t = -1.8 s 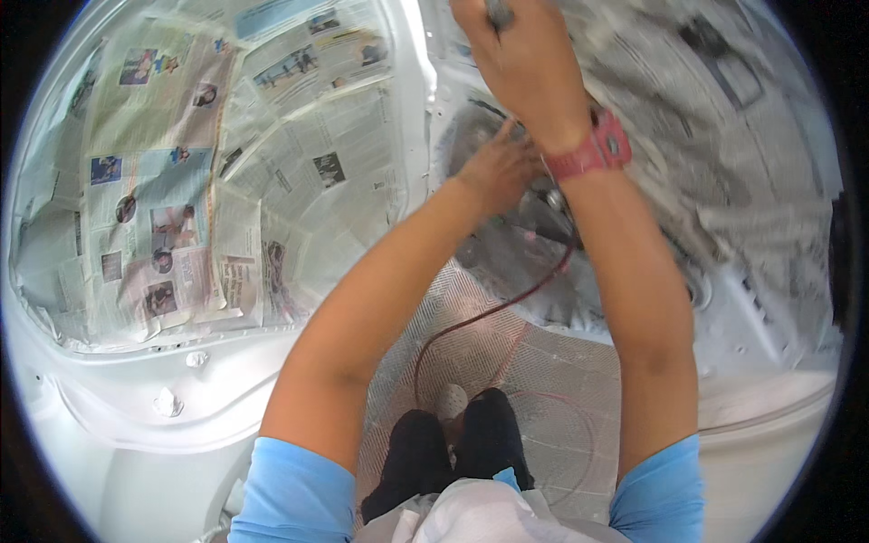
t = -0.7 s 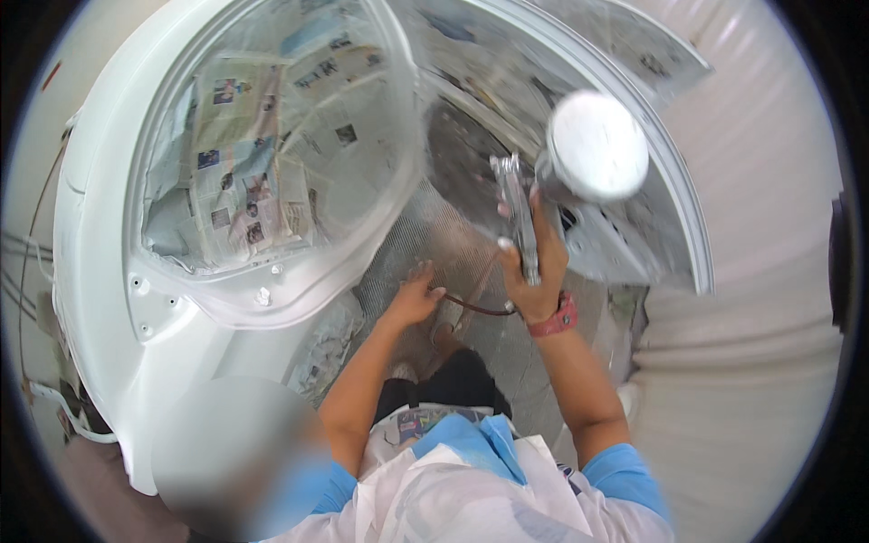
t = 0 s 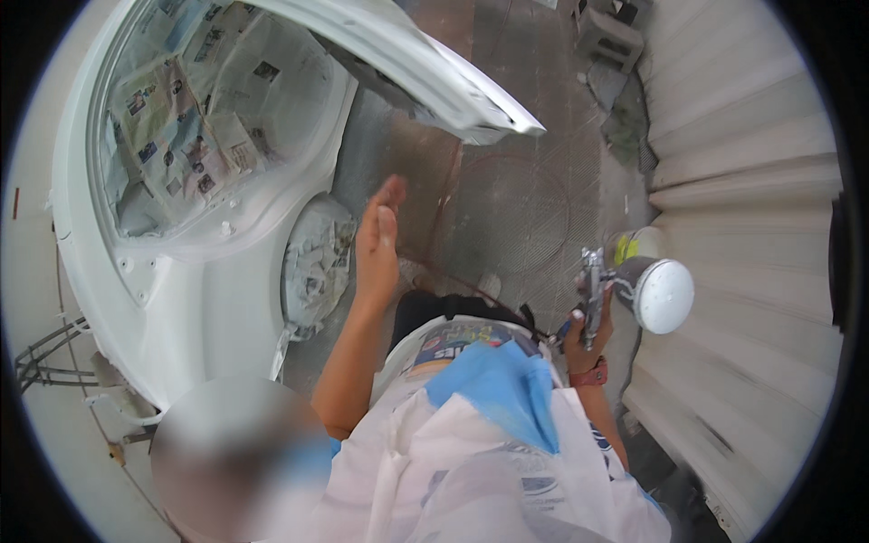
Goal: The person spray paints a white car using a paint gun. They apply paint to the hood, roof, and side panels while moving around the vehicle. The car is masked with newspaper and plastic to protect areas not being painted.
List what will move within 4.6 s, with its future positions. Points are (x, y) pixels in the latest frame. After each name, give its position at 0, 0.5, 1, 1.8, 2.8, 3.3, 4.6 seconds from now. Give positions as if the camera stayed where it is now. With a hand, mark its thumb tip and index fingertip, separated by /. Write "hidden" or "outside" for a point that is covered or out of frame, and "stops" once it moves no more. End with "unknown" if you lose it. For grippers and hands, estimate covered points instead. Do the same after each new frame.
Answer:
paint spray gun with white-lidded cup: (610, 288) (629, 281) (622, 274) (500, 216) (543, 146) (642, 75) outside
red air hose: (475, 291) (471, 291) (451, 287) (404, 251) (607, 129) (608, 128) (604, 1)
white rear car door: (421, 75) (312, 126) (249, 151) (244, 154) (262, 101) stops
left hand: (384, 204)/(392, 179) (255, 281)/(269, 216) (157, 298)/(172, 265) (143, 273)/(150, 279) (579, 141)/(558, 43) (704, 46)/outside (580, 46)/(568, 48)
right hand: (579, 309)/(607, 279) (603, 304)/(624, 273) (601, 300)/(617, 267) (482, 252)/(492, 216) (542, 179)/(536, 140) (628, 81)/(624, 65) outside

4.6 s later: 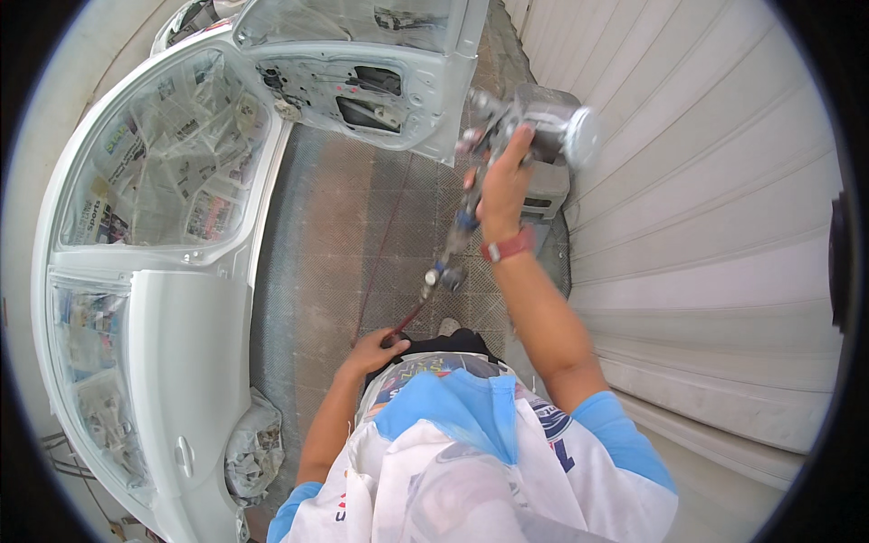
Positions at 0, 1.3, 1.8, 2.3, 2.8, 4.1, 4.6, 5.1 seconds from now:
paint spray gun with white-lidded cup: (513, 133) (298, 66) (207, 79) (134, 101) (191, 61) (205, 245) (188, 256) (126, 221)
red air hose: (405, 323) (239, 252) (226, 242) (209, 184) (235, 167) (163, 370) (166, 378) (151, 282)
left hand: (401, 346)/(396, 336) (257, 340)/(263, 350) (275, 335)/(282, 348) (288, 294)/(296, 305) (274, 253)/(277, 264) (209, 261)/(212, 260) (195, 273)/(202, 272) (174, 222)/(175, 215)
right hand: (527, 126)/(486, 126) (291, 55)/(292, 67) (201, 83)/(205, 92) (136, 95)/(135, 113) (183, 68)/(194, 72) (199, 256)/(201, 248) (193, 265)/(191, 260) (122, 220)/(137, 224)

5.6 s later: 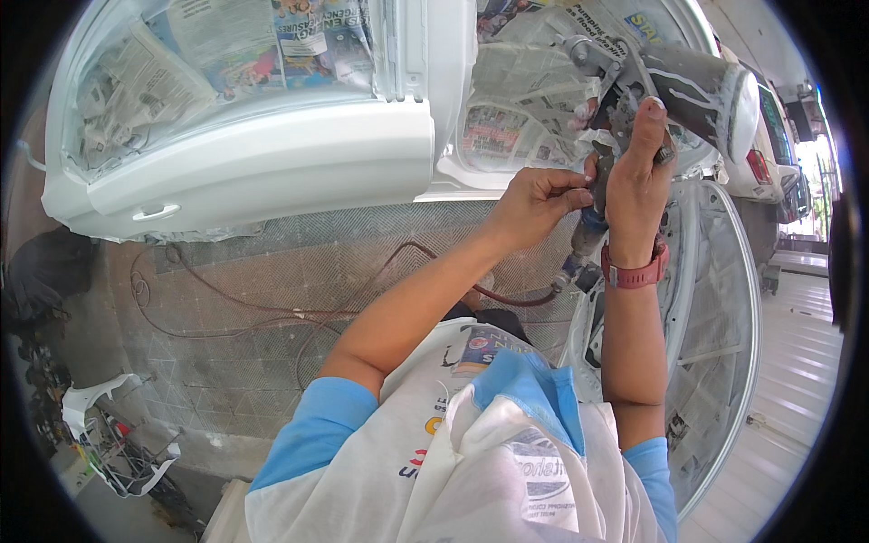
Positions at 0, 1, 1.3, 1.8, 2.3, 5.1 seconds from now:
paint spray gun with white-lidded cup: (638, 103) (585, 65) (556, 250) (512, 459) (459, 507) (477, 463)
red air hose: (434, 258) (493, 308) (493, 336) (481, 432) (477, 463) (421, 477)
white front car door: (682, 326) (682, 326) (682, 326) (682, 326) (651, 352) (624, 324)
left hand: (584, 198)/(588, 189) (374, 320)/(363, 322) (375, 343)/(366, 346) (484, 354)/(475, 326) (616, 528)/(647, 524) unknown
right hand: (645, 100)/(602, 113) (574, 95)/(579, 101) (540, 277)/(548, 248) (497, 462)/(508, 453) (448, 505)/(457, 500) (456, 469)/(468, 460)

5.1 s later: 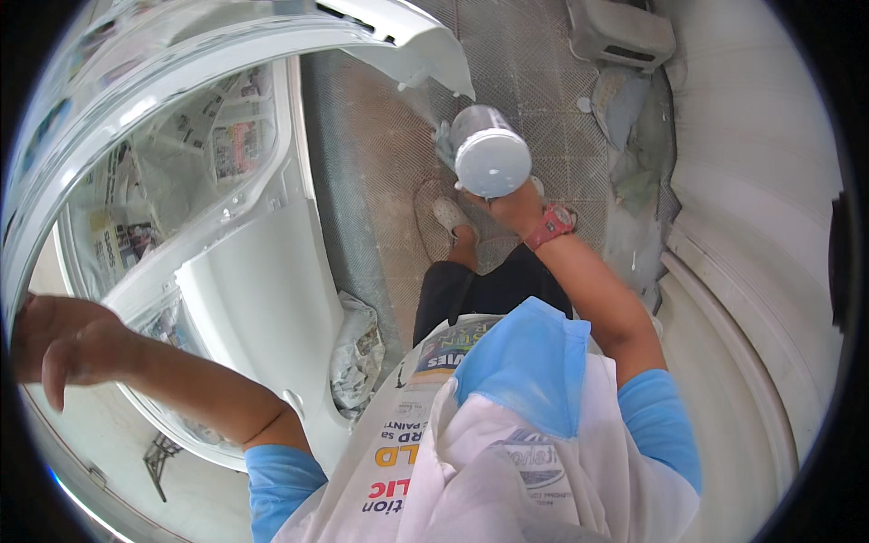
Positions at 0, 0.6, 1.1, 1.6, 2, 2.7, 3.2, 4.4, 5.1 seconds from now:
paint spray gun with white-lidded cup: (470, 152) (529, 233) (535, 228) (540, 226) (555, 179) hidden hidden outside outside
red air hose: (455, 244) (442, 237) (429, 228) (427, 226) (444, 205) (370, 119) (372, 14) outside outside
white front car door: (244, 34) (198, 180) (197, 149) (205, 147) (211, 138) (226, 110) stops
right hand: (460, 190)/(464, 165) (513, 263)/(527, 239) (517, 253)/(531, 223) (511, 230)/(524, 201) (534, 209)/(546, 180) unknown

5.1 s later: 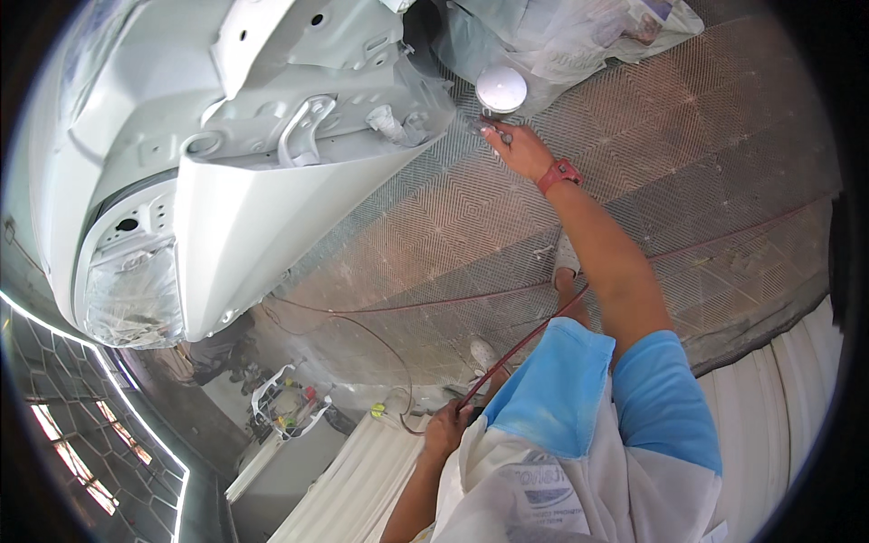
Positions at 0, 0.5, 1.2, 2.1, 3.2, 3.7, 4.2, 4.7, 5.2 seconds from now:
paint spray gun with white-lidded cup: (493, 111) (480, 125) (438, 108) (417, 122) (566, 287) (587, 266) (623, 198) (426, 125) (500, 111)
red air hose: (523, 342) (522, 340) (506, 353) (518, 350) (488, 252) (270, 328) (560, 257) (504, 301) (515, 298)
left hand: (469, 408)/(461, 405) (486, 392)/(484, 382) (451, 394)/(451, 387) (476, 396)/(476, 384) (424, 88)/(395, 127) (432, 94)/(404, 126) (461, 111)/(411, 133) (560, 354)/(552, 348) (595, 305)/(586, 289)
right hand: (484, 131)/(486, 124) (481, 145)/(480, 136) (437, 141)/(431, 129) (419, 164)/(411, 129) (528, 336)/(539, 260) (568, 314)/(575, 238) (599, 267)/(591, 203) (423, 169)/(438, 151) (484, 155)/(468, 122)

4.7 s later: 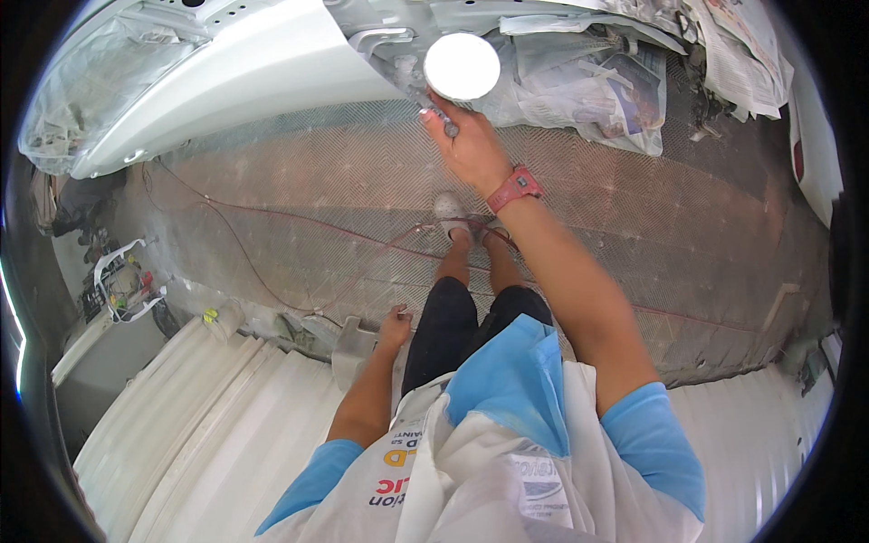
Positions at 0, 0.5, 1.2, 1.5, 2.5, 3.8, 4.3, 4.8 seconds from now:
paint spray gun with white-lidded cup: (443, 92) (493, 116) (443, 98) (494, 94) (506, 67) (232, 330) (143, 369) (18, 307)
red air hose: (421, 231) (432, 231) (467, 219) (479, 200) (528, 216) (267, 416) (249, 445) (183, 371)
left hand: (410, 312)/(403, 305) (460, 280)/(457, 266) (438, 297)/(431, 283) (456, 295)/(457, 278) (462, 298)/(457, 284) (330, 323)/(339, 307) (198, 377)/(203, 373) (251, 344)/(263, 336)
right hand: (425, 117)/(433, 111) (468, 134)/(467, 108) (434, 120)/(433, 115) (480, 108)/(476, 101) (506, 81)/(468, 94) (234, 356)/(233, 316) (142, 403)/(154, 376) unknown

